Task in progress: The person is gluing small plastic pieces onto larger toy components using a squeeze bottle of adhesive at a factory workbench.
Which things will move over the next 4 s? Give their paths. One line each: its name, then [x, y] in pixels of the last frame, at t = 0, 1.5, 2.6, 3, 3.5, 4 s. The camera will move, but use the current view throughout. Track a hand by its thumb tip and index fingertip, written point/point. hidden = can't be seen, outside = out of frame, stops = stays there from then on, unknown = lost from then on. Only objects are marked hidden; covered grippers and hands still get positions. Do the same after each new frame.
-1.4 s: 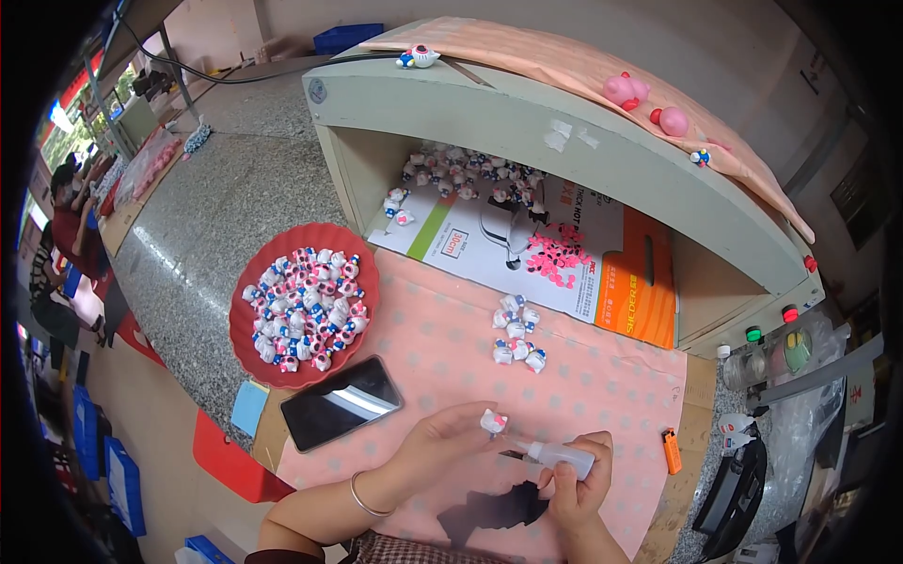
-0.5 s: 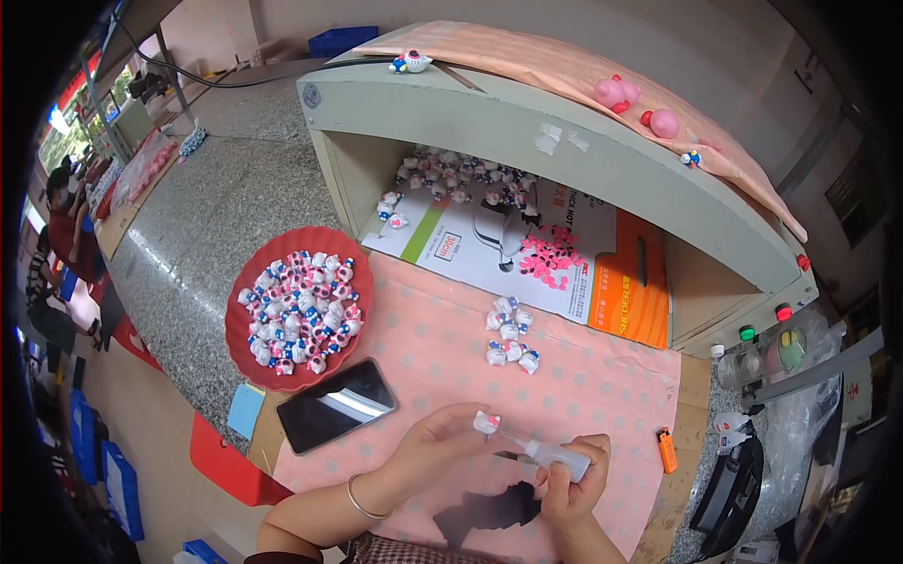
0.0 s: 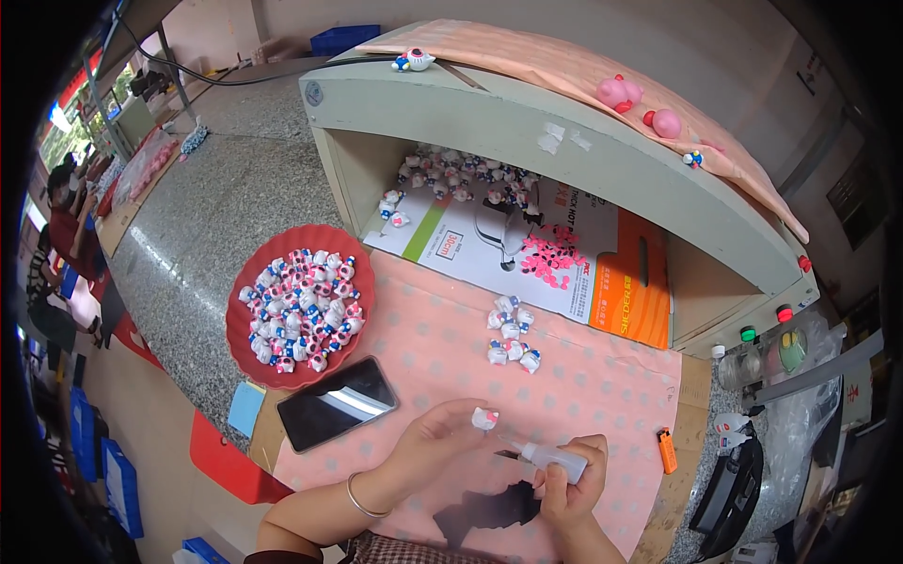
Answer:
clear squeeze glue bottle: [555, 460] [546, 464] [545, 303] [598, 393] [552, 450] [539, 452]
white and blue cat figurine: [485, 419] [475, 426] [452, 423] [475, 428] [508, 440] [500, 437]
tiny pink plastic bow: hidden hidden hidden [559, 390] [508, 448] [504, 442]
left hand: [478, 436]/[485, 406] [469, 445]/[475, 415] [448, 443]/[456, 411] [469, 449]/[476, 417] [497, 454]/[508, 430] [492, 449]/[502, 427]
right hand: [553, 464]/[565, 454] [540, 470]/[556, 458] [547, 315]/[552, 298] [568, 396]/[571, 392] [515, 455]/[521, 447] [506, 450]/[514, 441]

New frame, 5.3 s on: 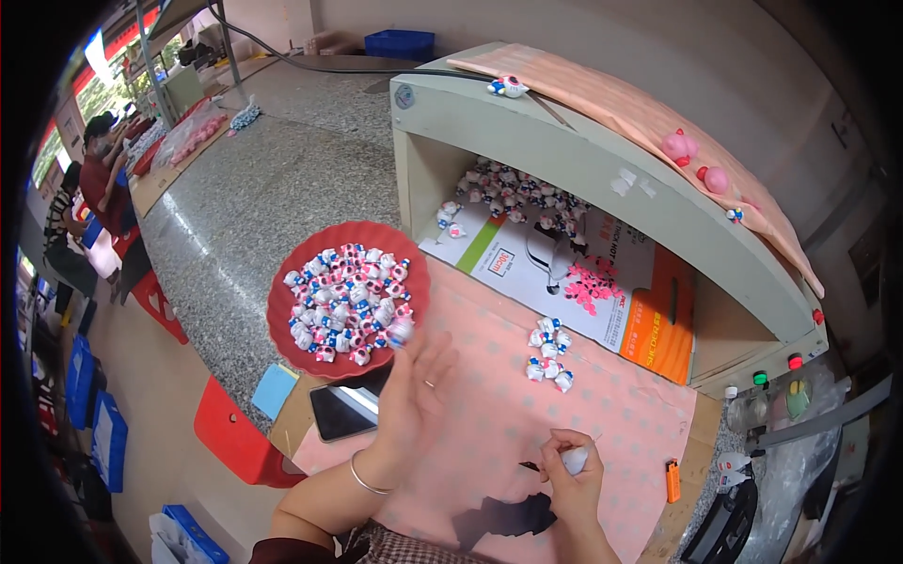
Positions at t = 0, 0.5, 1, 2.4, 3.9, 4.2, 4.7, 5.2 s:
clear squeeze glue bottle: [574, 458] [616, 446] [609, 469] [619, 443] [611, 449] stops
white and blue cat figurine: [535, 369] [535, 366] [526, 433] stops
left hand: [401, 352]/[431, 336] [549, 409]/[564, 379] [528, 461]/[533, 445] [558, 426]/[570, 405] [548, 428]/[558, 407] [548, 435]/[557, 414] [548, 440]/[559, 414] [550, 433]/[558, 412]
right hand: [546, 453]/[555, 438] [605, 456]/[612, 433] [599, 472]/[613, 444] [617, 446]/[625, 437] [609, 452]/[619, 443] stops

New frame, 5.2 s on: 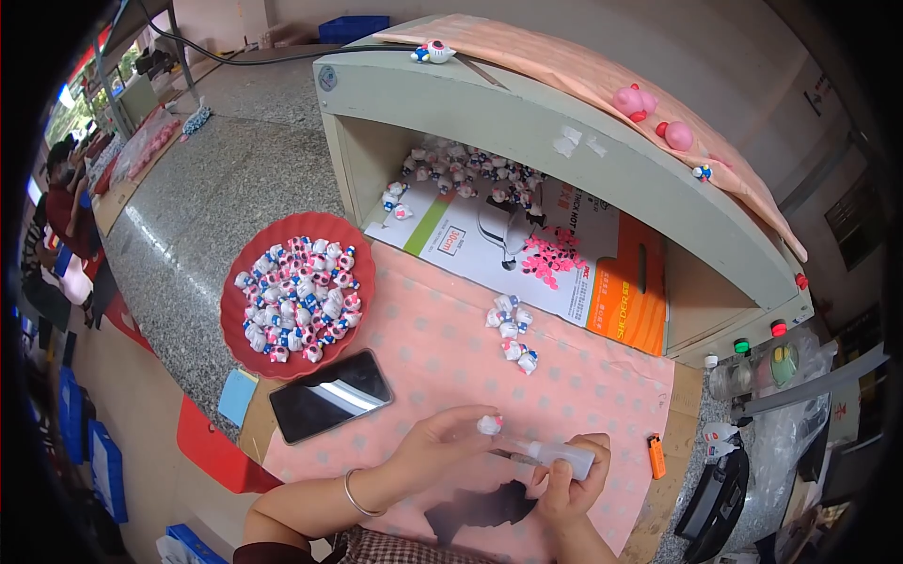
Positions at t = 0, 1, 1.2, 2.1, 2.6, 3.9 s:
clear squeeze glue bottle: [562, 458] [547, 293] [546, 300] [536, 287] [594, 309] [594, 467]
white and blue cat figurine: [490, 424] [475, 421] [474, 415] [488, 417] [493, 417] [504, 442]
tiny pink plastic bow: hidden hidden hidden hidden [582, 290] [548, 454]
left hand: [485, 441]/[495, 415] [469, 439]/[479, 410] [466, 434]/[479, 404] [480, 438]/[492, 408] [485, 437]/[496, 407] [497, 459]/[507, 429]
right hand: [556, 465]/[569, 452] [547, 301]/[554, 284] [546, 310]/[552, 289] [550, 293]/[543, 271] [590, 314]/[591, 292] [554, 457]/[555, 449]

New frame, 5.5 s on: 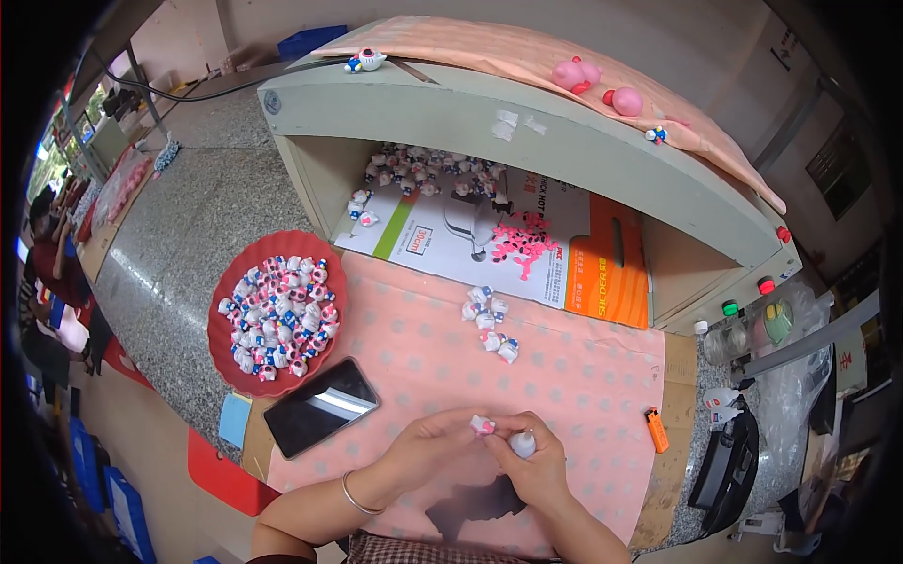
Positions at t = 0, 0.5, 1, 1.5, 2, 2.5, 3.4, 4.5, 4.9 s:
clear squeeze glue bottle: [523, 443] [521, 443] [566, 431] [610, 427] [569, 444] [536, 448] [522, 444] [519, 445] [516, 457]
white and blue cat figurine: [508, 350] [508, 350] [508, 350] [488, 381] [465, 414] stops
right hand: [490, 439]/[496, 425] [490, 439]/[497, 430] [547, 442]/[558, 412] [591, 434]/[607, 401] [558, 455]/[571, 439] [534, 453]/[544, 438] [519, 452]/[530, 438] [517, 452]/[528, 441] [512, 462]/[526, 450]

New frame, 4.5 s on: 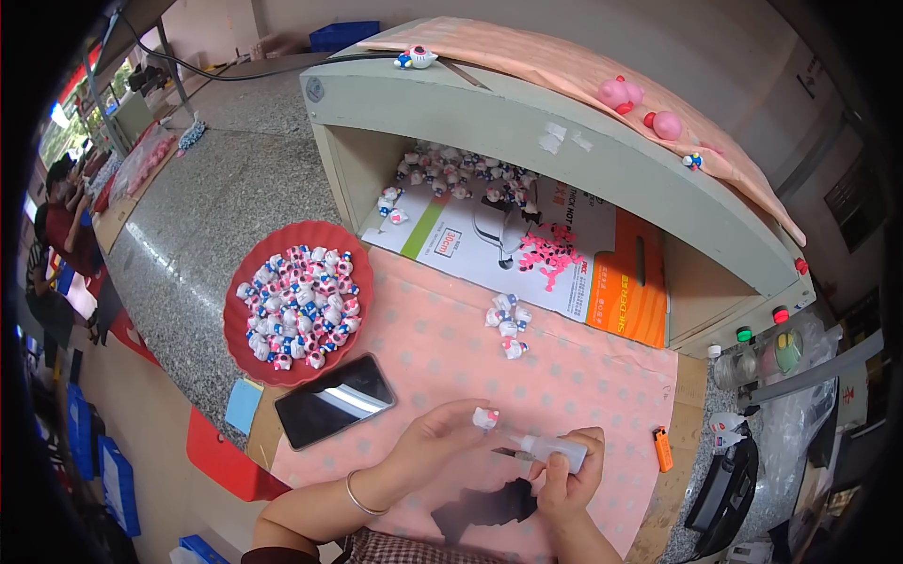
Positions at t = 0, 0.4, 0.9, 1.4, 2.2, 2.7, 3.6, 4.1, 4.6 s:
clear squeeze glue bottle: [555, 450] [552, 461] [540, 460] [551, 456] [546, 298] [591, 406] [545, 442] stops
white and blue cat figurine: [485, 417] [481, 429] [477, 428] [478, 423] [471, 422] [479, 418] [501, 432] [505, 430] [496, 421]
tiny pink plastic bow: hidden hidden hidden hidden hidden [545, 402] [507, 437] [508, 434] [500, 415]
left hand: [478, 435]/[487, 405] [474, 446]/[482, 418] [473, 445]/[480, 416] [473, 442]/[479, 411] [465, 442]/[474, 411] [476, 437]/[486, 408] [490, 445]/[504, 426] [496, 441]/[510, 420] [485, 427]/[503, 406]
right hand: [552, 457]/[563, 447] [549, 465]/[561, 454] [539, 464]/[551, 453] [552, 460]/[561, 452] [544, 306]/[555, 288] [555, 406]/[558, 403] [508, 445]/[517, 436] [510, 445]/[515, 432] [517, 441]/[528, 424]

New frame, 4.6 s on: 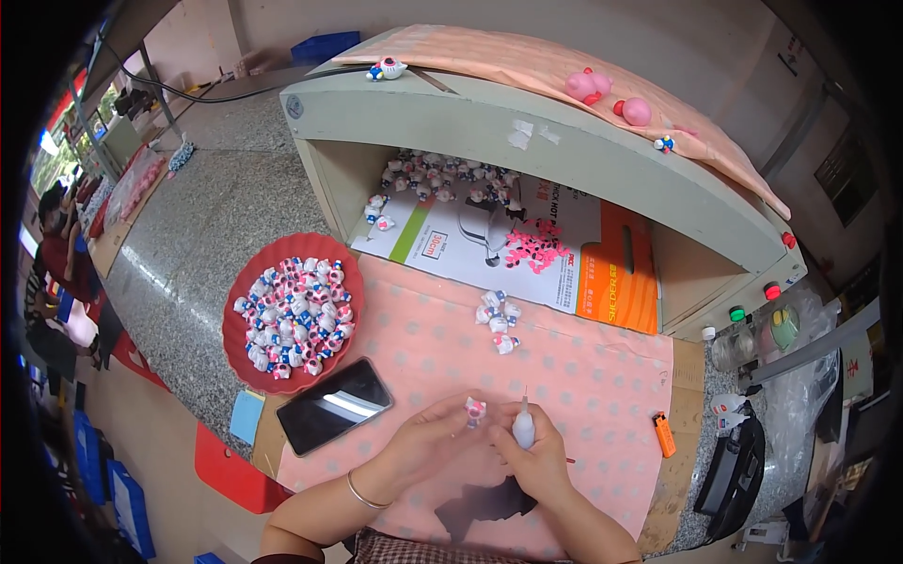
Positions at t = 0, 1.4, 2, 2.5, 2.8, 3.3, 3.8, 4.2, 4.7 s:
clear squeeze glue bottle: [523, 427] [482, 500] [533, 460] [550, 439] [549, 439] [548, 442] [545, 449] [542, 446] [538, 451]
white and blue cat figurine: [505, 343] [483, 439] [482, 425] [483, 417] [485, 418] [485, 422] [482, 416] [481, 414] [484, 421]
left hand: [463, 418]/[481, 397] [429, 480]/[449, 457] [449, 447]/[462, 420] [468, 423]/[480, 398] [472, 424]/[482, 399] [469, 430]/[480, 405] [466, 429]/[473, 400] [467, 427]/[473, 396] [465, 437]/[471, 409]
right hand: [498, 431]/[508, 415] [467, 504]/[489, 462] [528, 469]/[539, 455] [549, 446]/[558, 433] [546, 444]/[558, 431] [545, 449]/[556, 436] [539, 454]/[554, 441] [538, 451]/[551, 438] [534, 457]/[548, 444]

